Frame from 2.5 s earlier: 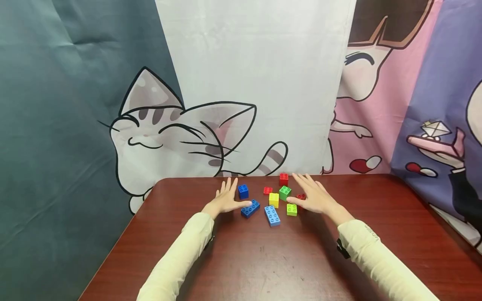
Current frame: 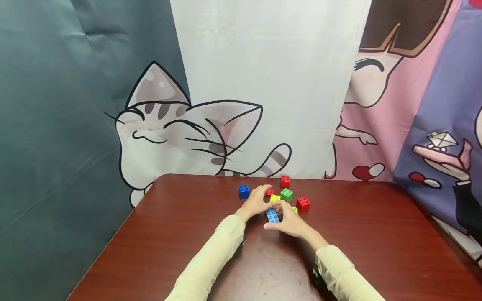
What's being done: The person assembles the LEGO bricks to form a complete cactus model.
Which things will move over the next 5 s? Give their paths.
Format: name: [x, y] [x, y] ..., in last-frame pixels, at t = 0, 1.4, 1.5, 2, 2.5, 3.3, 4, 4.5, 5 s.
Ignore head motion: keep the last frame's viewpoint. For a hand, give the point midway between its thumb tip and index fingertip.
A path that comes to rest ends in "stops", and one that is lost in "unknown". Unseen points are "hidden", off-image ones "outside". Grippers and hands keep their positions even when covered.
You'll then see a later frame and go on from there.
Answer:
yellow square brick: [275, 199] [276, 198] [276, 198] [271, 195] [263, 200] [257, 212] [266, 221] stops
light blue long brick: [273, 216] [272, 216] [271, 216] [270, 216] [272, 213] [271, 211] [272, 208] [271, 204] [275, 211]
left hand: [273, 195] [277, 200] [276, 199] [270, 194] [263, 198] [257, 210] [266, 221] stops
right hand: [268, 216] [272, 215] [272, 215] [272, 218] [274, 216] [274, 213] [274, 209] [273, 203] [274, 202]

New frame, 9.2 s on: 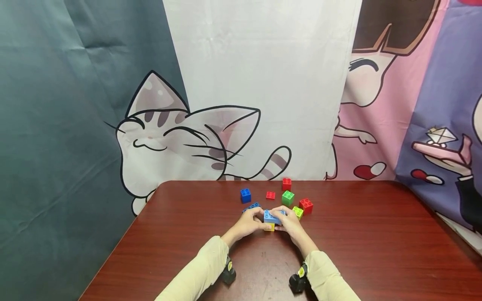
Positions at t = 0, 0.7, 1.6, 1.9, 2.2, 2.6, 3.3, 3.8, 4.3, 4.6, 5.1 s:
left hand: [269, 224] [269, 223] [270, 222] [270, 221] [269, 221] [269, 217] [266, 205] [267, 199] [278, 199] [283, 201] [286, 203]
right hand: [271, 213] [272, 213] [271, 217] [271, 216] [271, 216] [271, 216] [271, 217] [271, 217] [271, 217] [271, 219] [271, 225]

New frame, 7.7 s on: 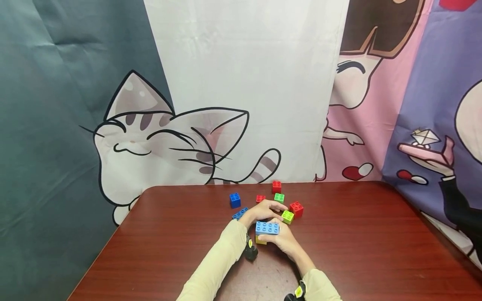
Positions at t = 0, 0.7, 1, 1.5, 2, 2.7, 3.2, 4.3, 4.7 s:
yellow square brick: [261, 241] [260, 241] [260, 241] [260, 241] [260, 241] [260, 237] [260, 235] [261, 229] [261, 229]
light blue long brick: [267, 228] [268, 227] [267, 227] [268, 228] [268, 227] [267, 224] [267, 222] [268, 217] [269, 217]
lime green square brick: [288, 217] [287, 216] [286, 216] [282, 210] [275, 208] [259, 199] [253, 202] [254, 207] [258, 208]
left hand: [285, 216] [285, 216] [284, 214] [281, 210] [273, 206] [258, 197] [251, 200] [253, 208] [257, 209]
right hand: [262, 234] [262, 235] [262, 234] [262, 234] [262, 233] [262, 229] [262, 227] [263, 222] [263, 222]

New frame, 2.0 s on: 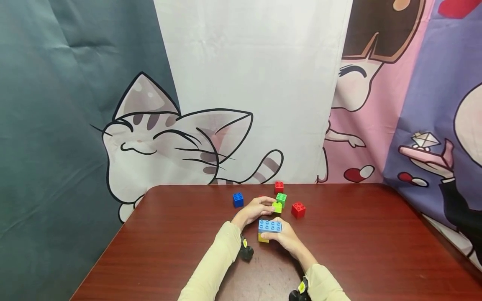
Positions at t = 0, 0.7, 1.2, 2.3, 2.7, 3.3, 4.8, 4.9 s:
yellow square brick: [263, 239] [263, 235] [263, 233] [264, 228] stops
lime green square brick: [277, 207] [262, 199] [256, 201] [257, 206] [261, 207] [263, 209] stops
left hand: [276, 206] [260, 197] [254, 199] [256, 207] [260, 208] [263, 209] stops
right hand: [265, 232] [264, 228] [265, 226] [265, 222] stops

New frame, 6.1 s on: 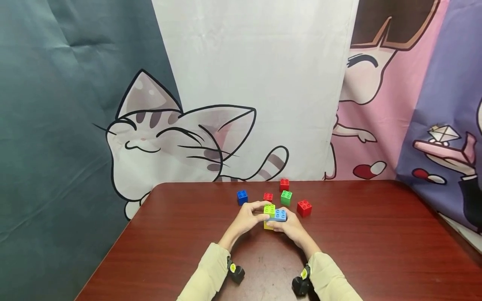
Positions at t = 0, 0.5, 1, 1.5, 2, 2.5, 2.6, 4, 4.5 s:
left hand: [270, 211] [269, 212] [270, 211] [270, 211] [269, 211] [269, 211] [269, 211] [255, 201] [246, 198]

